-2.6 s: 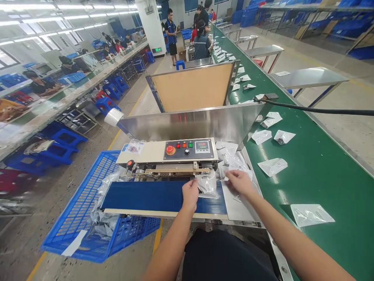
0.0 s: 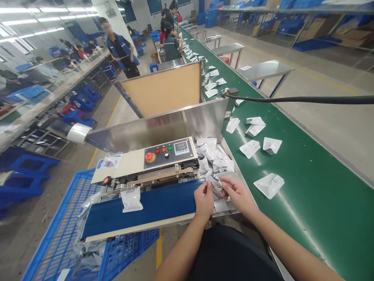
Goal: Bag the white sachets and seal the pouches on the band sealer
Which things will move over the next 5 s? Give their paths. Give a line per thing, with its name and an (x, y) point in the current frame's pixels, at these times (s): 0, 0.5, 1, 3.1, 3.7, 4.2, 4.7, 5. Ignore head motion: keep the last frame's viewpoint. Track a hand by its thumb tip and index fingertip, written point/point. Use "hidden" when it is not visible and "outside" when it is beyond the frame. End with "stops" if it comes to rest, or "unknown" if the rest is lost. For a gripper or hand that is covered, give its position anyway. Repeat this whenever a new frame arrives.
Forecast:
white plastic pouch: (215, 186) (199, 183) (173, 189) hidden hidden hidden hidden hidden
white plastic pouch: (269, 185) (269, 185) (277, 198) (143, 194) (143, 194) hidden hidden hidden
white plastic pouch: (272, 145) (272, 145) (272, 145) (302, 179) (241, 190) (206, 189) (173, 196) (130, 200)
white plastic pouch: (250, 148) (250, 148) (250, 148) (349, 214) (265, 195) (231, 198) (214, 201) (203, 203)
left hand: (212, 181)/(215, 184) (193, 173)/(193, 178) (169, 196)/(171, 195) (166, 203)/(167, 201) (232, 185)/(235, 186) (205, 174)/(207, 182) (183, 192)/(180, 186) (205, 190)/(209, 185)
right hand: (220, 182)/(217, 179) (206, 171)/(209, 176) (280, 187)/(281, 192) (307, 194)/(310, 193) (244, 177)/(252, 187) (213, 174)/(219, 177) unknown

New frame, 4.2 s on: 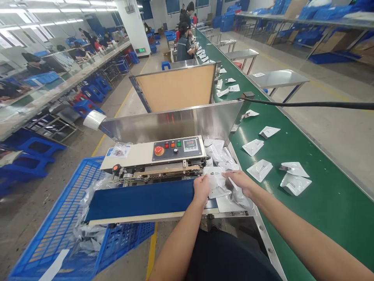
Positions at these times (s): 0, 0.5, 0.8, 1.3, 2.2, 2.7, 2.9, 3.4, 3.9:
white plastic pouch: (217, 183) (184, 187) (143, 185) (143, 185) (143, 185) hidden hidden hidden hidden
white plastic pouch: (241, 196) (225, 196) (215, 195) (218, 186) (187, 178) (176, 180) (176, 180) (176, 180) hidden
white plastic pouch: (295, 169) (295, 169) (295, 169) (295, 169) (295, 169) (323, 205) (318, 210) (285, 208) (234, 180)
white plastic pouch: (295, 184) (295, 184) (295, 184) (295, 184) (322, 217) (372, 224) (367, 225) (307, 234) (263, 214)
left hand: (212, 172)/(212, 180) (189, 187)/(185, 182) (212, 187)/(214, 184) unknown

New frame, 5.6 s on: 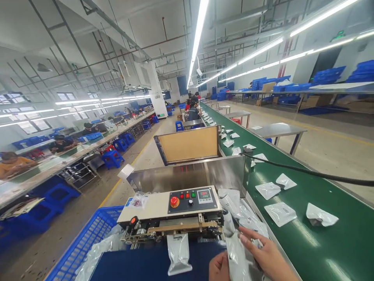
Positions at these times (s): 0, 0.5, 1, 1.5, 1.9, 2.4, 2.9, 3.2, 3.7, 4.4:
white plastic pouch: (237, 256) (241, 249) (207, 247) (175, 250) (175, 250) hidden hidden hidden hidden hidden
white plastic pouch: hidden (275, 280) (243, 261) (235, 245) (225, 239) (212, 254) (212, 254) (212, 254) (212, 254) hidden
white plastic pouch: (339, 267) (339, 267) (339, 267) (339, 267) (339, 267) outside hidden outside outside outside
white plastic pouch: (321, 215) (321, 215) (321, 215) (321, 215) (321, 215) (321, 215) (321, 215) hidden outside outside
white plastic pouch: (286, 182) (286, 182) (286, 182) (286, 182) (286, 182) (286, 182) (286, 182) (286, 182) outside (305, 261)
white plastic pouch: (280, 213) (280, 213) (280, 213) (280, 213) (280, 213) (280, 213) (280, 213) (280, 213) (280, 213) (317, 269)
right hand: (238, 237)/(235, 232) (249, 240)/(256, 250) (231, 227)/(232, 236) (245, 241)/(248, 251) (228, 228)/(235, 239) outside outside outside outside outside

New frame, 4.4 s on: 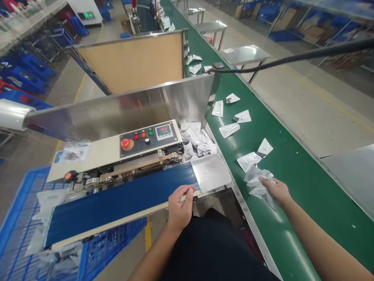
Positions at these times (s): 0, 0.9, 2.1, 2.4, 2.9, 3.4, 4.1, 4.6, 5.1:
white plastic pouch: (268, 197) (227, 199) (211, 200) (206, 201) (206, 190) (206, 192) (205, 194) (171, 208) (179, 186)
white plastic pouch: (260, 187) (217, 180) (208, 183) (205, 184) (206, 180) (195, 181) (195, 172) (165, 177) (132, 187)
white plastic pouch: (257, 180) (213, 177) (185, 173) (189, 174) (188, 169) (156, 183) stops
white plastic pouch: (253, 175) (185, 171) (150, 184) (150, 184) (150, 184) (150, 184) hidden hidden hidden
left hand: (192, 189)/(195, 189) (182, 168)/(187, 171) (187, 171)/(191, 170) (182, 171)/(187, 168) (181, 166)/(187, 173) (191, 181)/(190, 175) (184, 167)/(189, 173) (166, 178)/(167, 175) (188, 171)/(193, 172)
right hand: (258, 176)/(266, 178) (210, 163)/(209, 161) unknown

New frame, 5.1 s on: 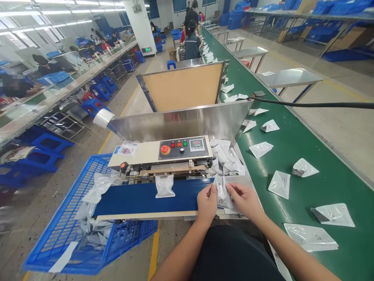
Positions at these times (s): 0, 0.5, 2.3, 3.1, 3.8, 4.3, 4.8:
white plastic pouch: (223, 192) (215, 184) hidden hidden hidden hidden hidden
bunch of white pouches: hidden hidden outside outside (352, 264) (218, 147) (222, 152)
left hand: (217, 185)/(221, 188) (206, 179)/(206, 189) (265, 229)/(260, 227) (254, 239)/(241, 234) (251, 240)/(240, 232) (202, 213)/(203, 212) (186, 194)/(186, 193)
right hand: (226, 186)/(224, 188) (223, 177)/(225, 182) outside outside (361, 258)/(350, 256) (218, 146)/(221, 145) (217, 157)/(229, 144)

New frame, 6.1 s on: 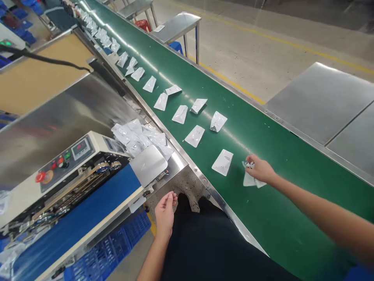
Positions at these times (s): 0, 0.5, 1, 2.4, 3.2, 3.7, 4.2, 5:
white plastic pouch: (223, 162) (196, 163) (97, 199) (57, 224) (57, 224) (57, 224) hidden hidden
white plastic pouch: (250, 172) (198, 178) (119, 210) (97, 189) (117, 182) (114, 190) (119, 181) (68, 222)
white plastic pouch: (259, 181) (209, 183) (131, 207) (122, 191) (137, 188) (134, 189) (128, 190) (119, 191)
left hand: (173, 193)/(173, 192) (148, 192)/(154, 187) (109, 188)/(124, 192) (98, 187)/(118, 174) (117, 178)/(123, 189) (112, 182)/(123, 187) (113, 178)/(122, 185) (113, 186)/(126, 185)
right hand: (247, 167)/(245, 164) (198, 164)/(206, 167) (118, 192)/(128, 186) (104, 176)/(118, 171) (125, 168)/(139, 169) (120, 176)/(134, 173) unknown

